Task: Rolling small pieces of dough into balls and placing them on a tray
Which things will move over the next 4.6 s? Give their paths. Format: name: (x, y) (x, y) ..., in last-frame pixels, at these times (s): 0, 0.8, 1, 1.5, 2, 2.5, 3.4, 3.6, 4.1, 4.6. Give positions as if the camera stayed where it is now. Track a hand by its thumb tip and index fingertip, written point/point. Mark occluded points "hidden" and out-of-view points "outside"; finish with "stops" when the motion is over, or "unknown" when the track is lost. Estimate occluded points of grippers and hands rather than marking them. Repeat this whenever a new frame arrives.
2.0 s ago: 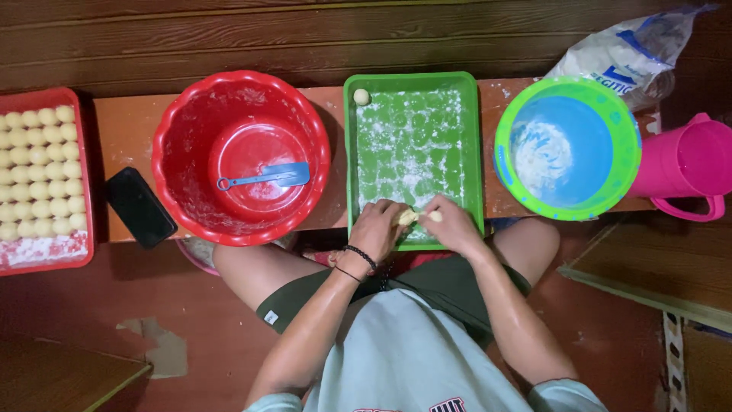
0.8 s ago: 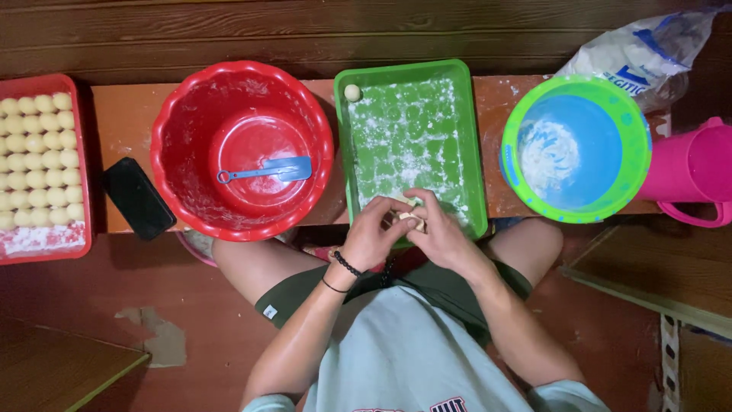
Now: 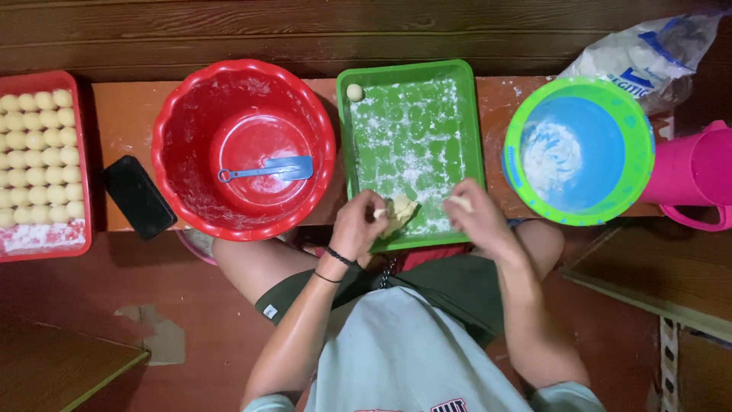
small piece of dough: (460, 203) (410, 218) (394, 222) (397, 220) (399, 219) (401, 217) (414, 249) (411, 250) (407, 252) (412, 241)
left hand: (392, 219)/(386, 207) (373, 168)/(409, 168) (371, 167)/(403, 169) (358, 175)/(410, 149) (403, 200)/(423, 178) (397, 209)/(403, 183) (417, 258)/(412, 243) (413, 254)/(411, 237) (405, 255)/(405, 242) (400, 241)/(399, 229)
right hand: (442, 207)/(444, 197) (371, 257)/(382, 186) (413, 230)/(417, 153) (351, 268)/(348, 183) (416, 179)/(413, 130) (398, 227)/(402, 202) (421, 246)/(423, 232) (420, 255)/(420, 238) (414, 252)/(413, 236) (410, 250)/(409, 234)

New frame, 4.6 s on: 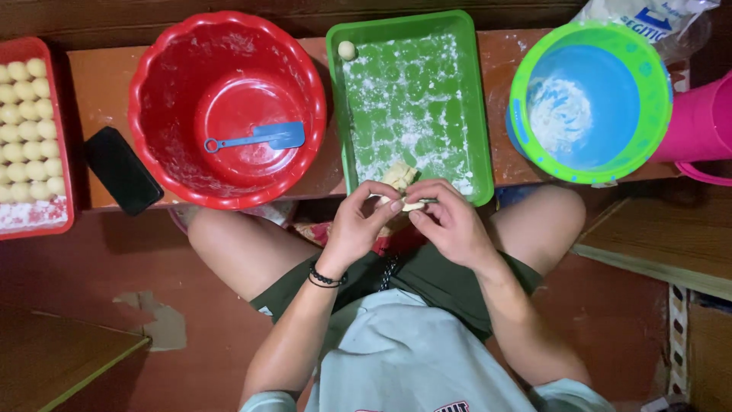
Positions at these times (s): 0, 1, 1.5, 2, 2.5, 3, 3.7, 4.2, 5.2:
small piece of dough: (412, 205) (407, 183) (407, 178) (406, 175) (415, 182) (411, 189) (409, 190) (404, 190) (401, 186)
left hand: (399, 205)/(398, 193) (403, 192)/(398, 176) (388, 183)/(386, 166) (380, 175)/(376, 155) (417, 201)/(407, 169) (412, 195)/(410, 176) (406, 195)/(410, 177) (406, 200)/(407, 180) (404, 195)/(403, 179)
right hand: (410, 215)/(409, 198) (426, 191)/(420, 172) (435, 186)/(432, 165) (435, 189)/(434, 169) (421, 196)/(419, 168) (417, 201)/(417, 177) (418, 200)/(417, 184) (415, 200)/(416, 180) (412, 198)/(410, 178)

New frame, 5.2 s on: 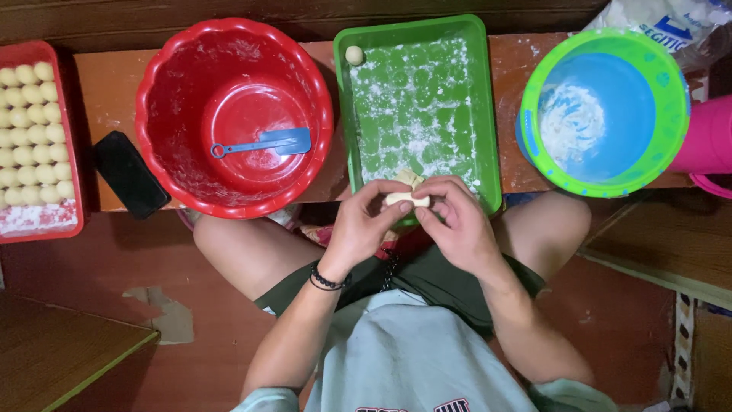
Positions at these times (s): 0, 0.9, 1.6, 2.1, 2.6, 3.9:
small piece of dough: (407, 199) (403, 187) (404, 189) (408, 177) (410, 192) (414, 197)
left hand: (410, 208)/(410, 192) (397, 193)/(397, 176) (384, 187)/(385, 171) (391, 185)/(388, 165) (414, 206)/(410, 178) (412, 203)/(412, 192)
right hand: (418, 211)/(416, 191) (423, 197)/(416, 178) (424, 198)/(426, 180) (429, 192)/(430, 175) (416, 205)/(417, 179) (423, 205)/(423, 195)

